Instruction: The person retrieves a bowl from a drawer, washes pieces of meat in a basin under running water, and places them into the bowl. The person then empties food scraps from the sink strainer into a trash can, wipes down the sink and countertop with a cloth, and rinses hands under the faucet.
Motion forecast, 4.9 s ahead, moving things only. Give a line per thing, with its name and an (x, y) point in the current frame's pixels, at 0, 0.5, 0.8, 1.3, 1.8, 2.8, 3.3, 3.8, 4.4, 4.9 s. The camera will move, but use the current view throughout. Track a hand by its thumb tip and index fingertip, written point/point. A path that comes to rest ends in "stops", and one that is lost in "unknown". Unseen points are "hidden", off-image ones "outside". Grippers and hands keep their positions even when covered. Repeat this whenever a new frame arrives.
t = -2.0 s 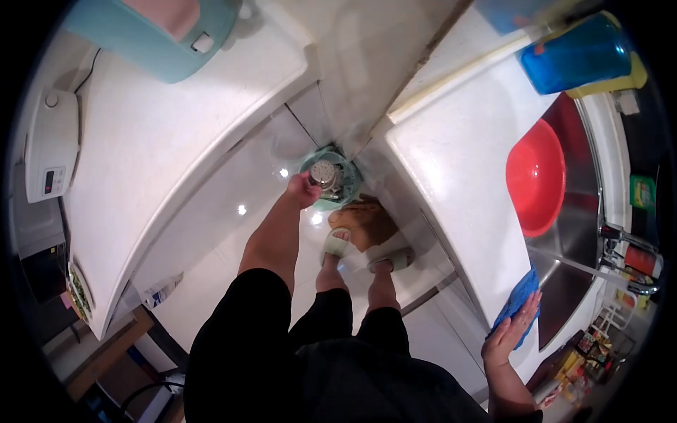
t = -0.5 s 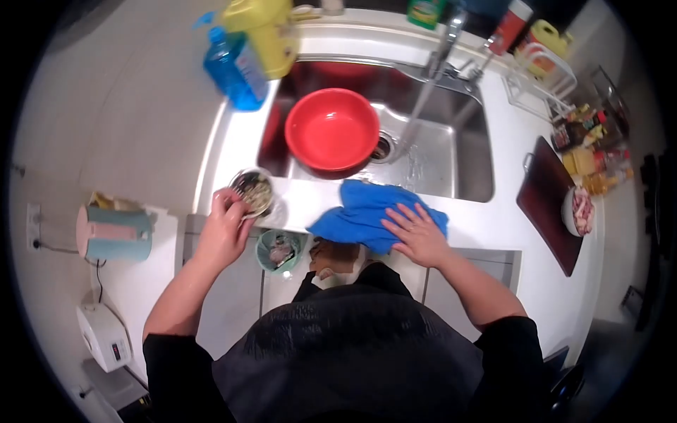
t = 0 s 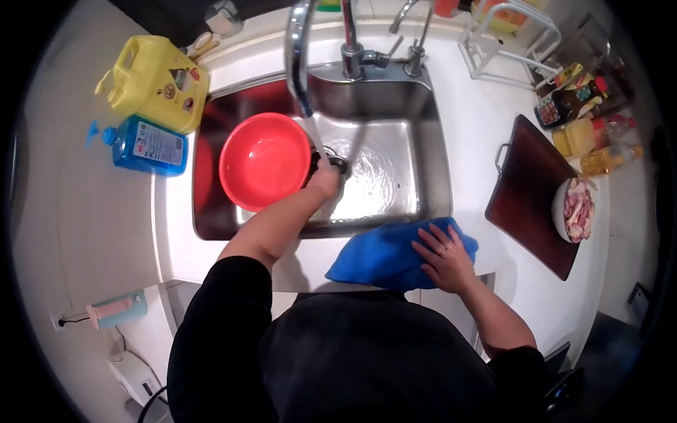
blue cloth: (397, 255) (387, 256) (293, 239) (342, 146) (431, 138) (340, 167) (329, 181) (331, 168) (333, 174) (323, 160)
left hand: (332, 184)/(330, 173) (337, 181)/(342, 183) (345, 131)/(345, 138) (321, 137)/(338, 141) (303, 89)/(317, 87) (338, 137)/(356, 141) (335, 159)/(339, 150) (325, 152)/(339, 154) (327, 173)/(340, 162) (308, 121)/(316, 123)
right hand: (425, 266)/(416, 245) (394, 270)/(387, 244) (304, 214)/(306, 209) (291, 155)/(303, 154) (425, 157)/(425, 152) (330, 139)/(341, 145) (333, 172)/(348, 143) (337, 140)/(344, 144) (329, 144)/(333, 141) (350, 155)/(349, 152)

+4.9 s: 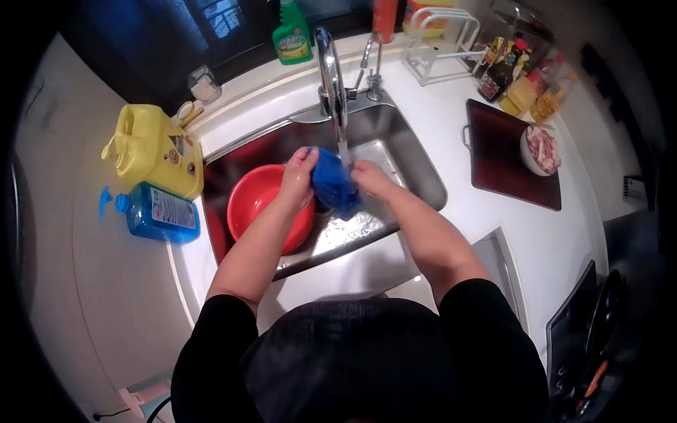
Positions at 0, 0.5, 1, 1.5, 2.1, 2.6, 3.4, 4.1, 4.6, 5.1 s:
blue cloth: (333, 183) (326, 192) (342, 180) (349, 159) (373, 188) (362, 208) (379, 186) (391, 236) (416, 238) (216, 290)
left hand: (317, 152)/(322, 152) (337, 162)/(354, 171) (322, 155)/(358, 160) (361, 161)/(361, 169) (381, 196)/(367, 194) (358, 216)/(354, 216) (341, 188)/(361, 185) (393, 199)/(413, 201) (434, 266)/(441, 248) (213, 294)/(204, 278)
right hand: (351, 175)/(348, 174) (319, 187)/(319, 185) (358, 151)/(341, 161) (337, 123)/(334, 136) (352, 165)/(358, 162) (333, 136)/(330, 115) (385, 159)/(380, 162) (384, 214)/(386, 230) (461, 149)/(444, 151) (363, 212)/(357, 192)

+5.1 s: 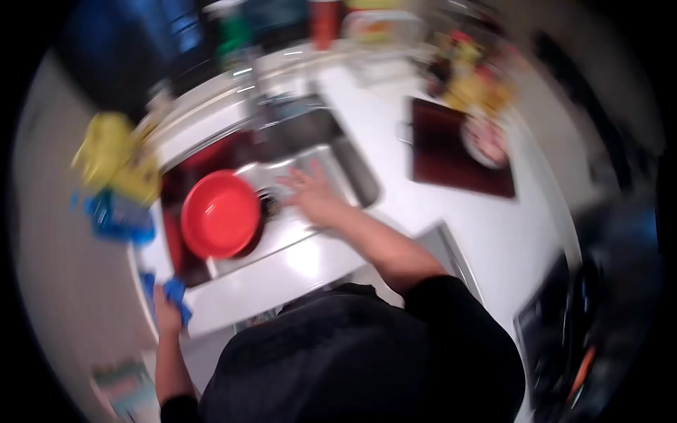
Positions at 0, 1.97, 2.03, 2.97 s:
left hand: (169, 301)/(161, 286) (258, 185)/(266, 179) (261, 183)/(269, 178) (277, 221)/(274, 210)
right hand: (281, 209)/(275, 192) (269, 172)/(265, 173) (266, 180)/(262, 181) (311, 185)/(301, 171)

